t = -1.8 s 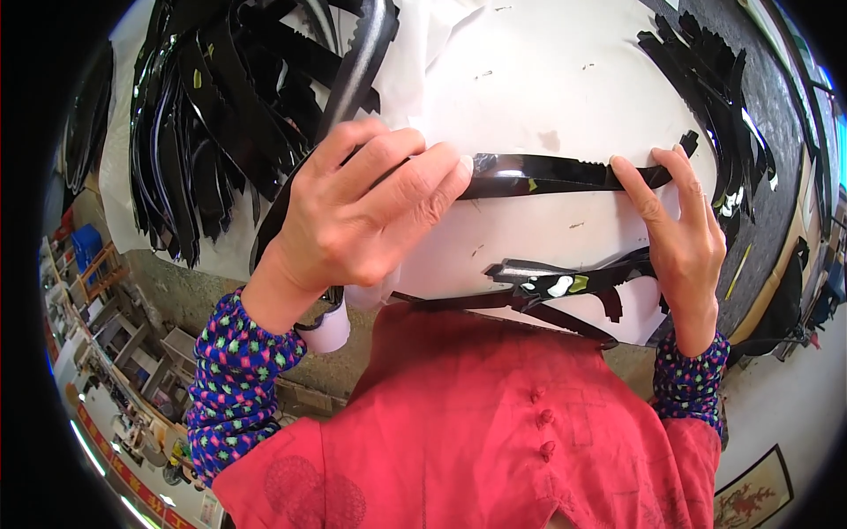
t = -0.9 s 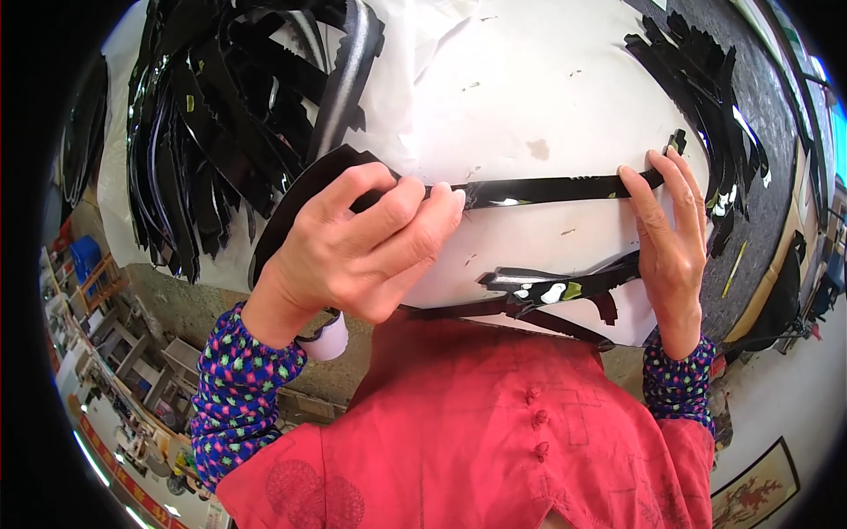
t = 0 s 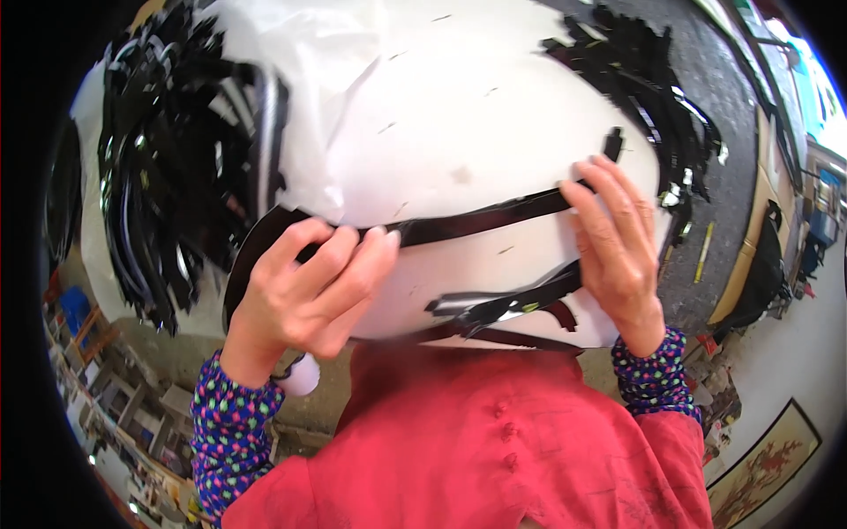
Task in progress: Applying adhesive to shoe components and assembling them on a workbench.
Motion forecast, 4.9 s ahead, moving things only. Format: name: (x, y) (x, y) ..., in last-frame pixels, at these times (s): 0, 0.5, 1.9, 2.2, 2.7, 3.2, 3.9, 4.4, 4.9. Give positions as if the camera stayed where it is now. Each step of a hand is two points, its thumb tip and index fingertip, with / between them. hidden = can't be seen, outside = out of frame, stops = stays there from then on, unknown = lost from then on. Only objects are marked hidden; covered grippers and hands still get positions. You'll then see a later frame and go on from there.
left hand: (357, 264)/(376, 242) (340, 262)/(362, 248) (322, 280)/(356, 252) (321, 284)/(357, 253) (322, 287)/(358, 251) (321, 285)/(356, 253) (434, 319)/(454, 285) (544, 230)/(561, 191) (543, 234)/(557, 199)
right hand: (582, 216)/(569, 184) (571, 205)/(581, 173) (580, 193)/(613, 141) (583, 191)/(615, 134) (581, 195)/(592, 144) (579, 197)/(593, 144) (573, 187)/(587, 135) (591, 187)/(590, 144) (627, 154)/(613, 128)

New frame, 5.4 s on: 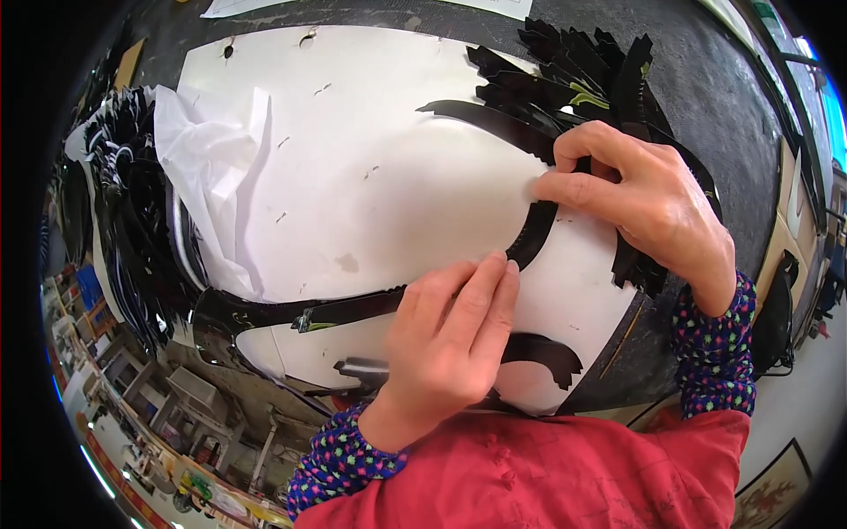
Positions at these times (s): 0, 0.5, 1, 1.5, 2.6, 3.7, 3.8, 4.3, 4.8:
long curved glossy black shoe upper piece: (355, 307) (353, 306) (357, 299) (355, 296) (420, 221) (413, 226) (403, 227) (416, 246) (350, 290)
left hand: (490, 299)/(500, 265) (478, 302)/(500, 264) (483, 288)/(505, 256) (474, 300)/(481, 273) (445, 273)/(451, 257) (455, 274)/(461, 256) (455, 273)/(459, 256) (533, 275)/(538, 237) (456, 286)/(471, 268)
right hand: (584, 203)/(556, 183) (580, 201)/(558, 180) (567, 245)/(533, 220) (574, 236)/(542, 215) (578, 208)/(567, 189) (584, 208)/(572, 193) unknown

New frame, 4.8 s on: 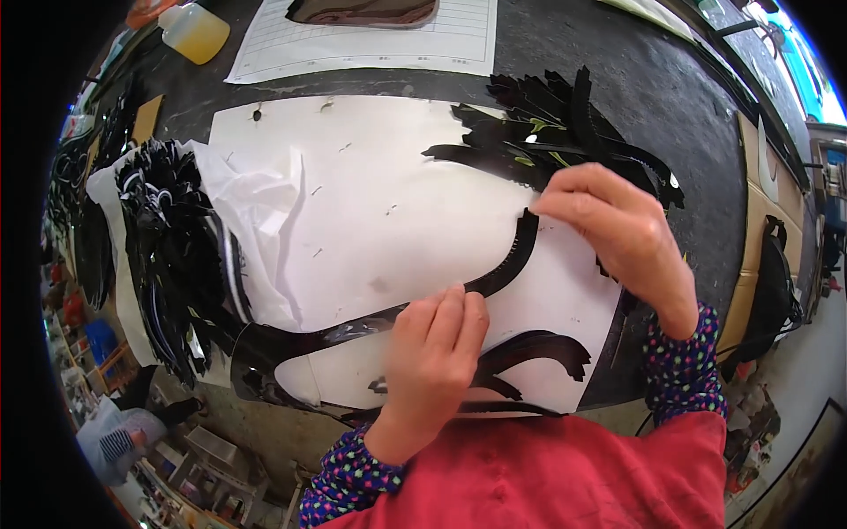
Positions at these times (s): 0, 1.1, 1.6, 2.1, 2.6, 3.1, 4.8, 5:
left hand: (461, 313)/(471, 295) (454, 320)/(477, 287) (459, 313)/(464, 292) (445, 323)/(479, 281) (462, 322)/(480, 283) (467, 313)/(505, 264) (480, 311)/(519, 261) (485, 313)/(513, 264)
right hand: (558, 227)/(539, 213) (557, 220)/(537, 213) (548, 219)/(538, 211) (549, 226)/(549, 213) (544, 234)/(544, 219) (543, 238)/(544, 223) (548, 232)/(548, 219) (550, 247)/(539, 229)

